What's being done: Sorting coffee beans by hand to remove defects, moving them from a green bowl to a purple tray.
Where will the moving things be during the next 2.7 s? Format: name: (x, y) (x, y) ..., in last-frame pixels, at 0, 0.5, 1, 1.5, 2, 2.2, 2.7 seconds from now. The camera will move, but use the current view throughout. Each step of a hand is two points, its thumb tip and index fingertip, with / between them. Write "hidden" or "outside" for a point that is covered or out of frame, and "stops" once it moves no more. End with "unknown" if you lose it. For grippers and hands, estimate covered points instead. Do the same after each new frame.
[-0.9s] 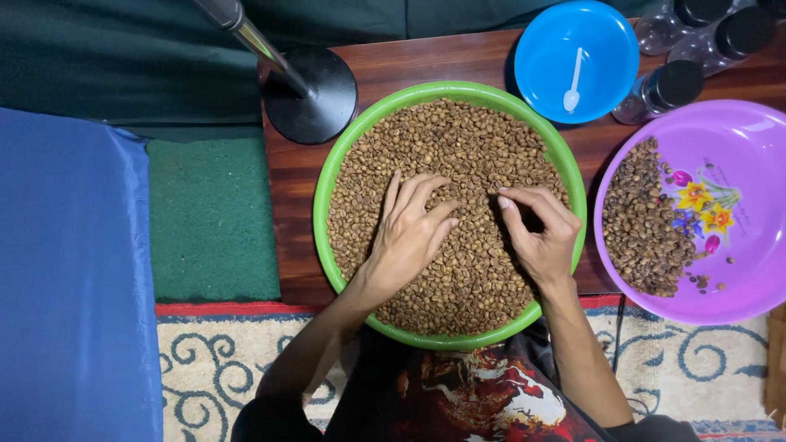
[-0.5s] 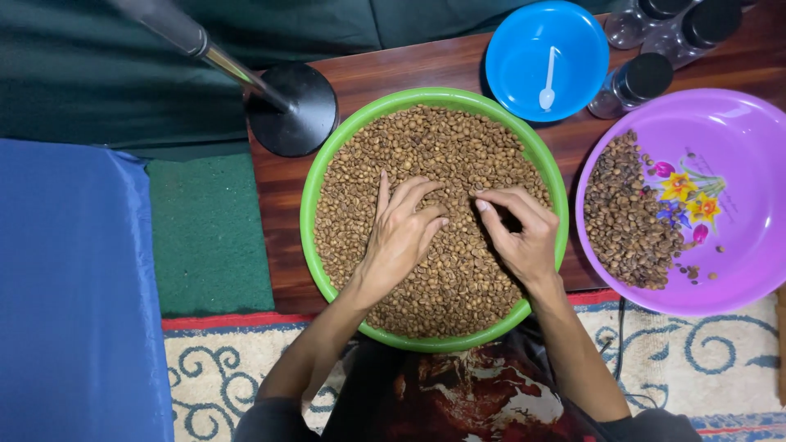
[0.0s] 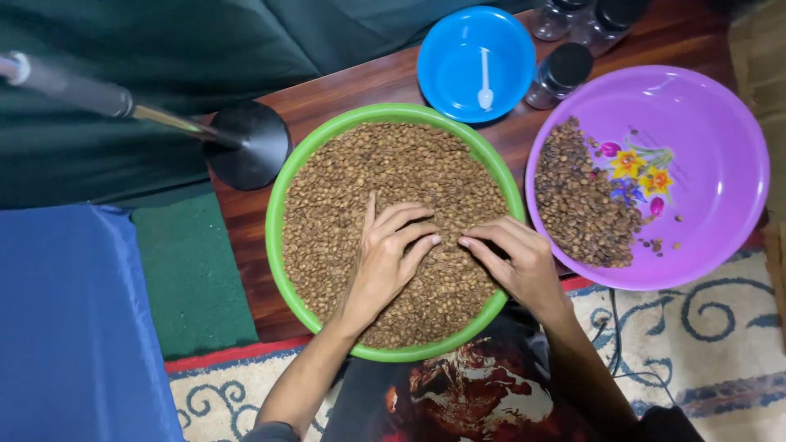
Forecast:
defective coffee bean: (462, 236) (614, 220) hidden hidden hidden hidden hidden
defective coffee bean: (438, 233) (589, 226) hidden hidden hidden hidden hidden
left hand: (442, 240)/(442, 233) (587, 237)/(586, 212) (443, 254)/(436, 229) (413, 244)/(409, 230) (401, 236)/(405, 226) (404, 238)/(409, 232) (416, 248)/(419, 242)
right hand: (467, 239)/(464, 235) (610, 223)/(616, 214) (471, 250)/(459, 245) (459, 239)/(453, 229) (428, 228)/(424, 220) (429, 228)/(429, 223) (440, 232)/(440, 224)

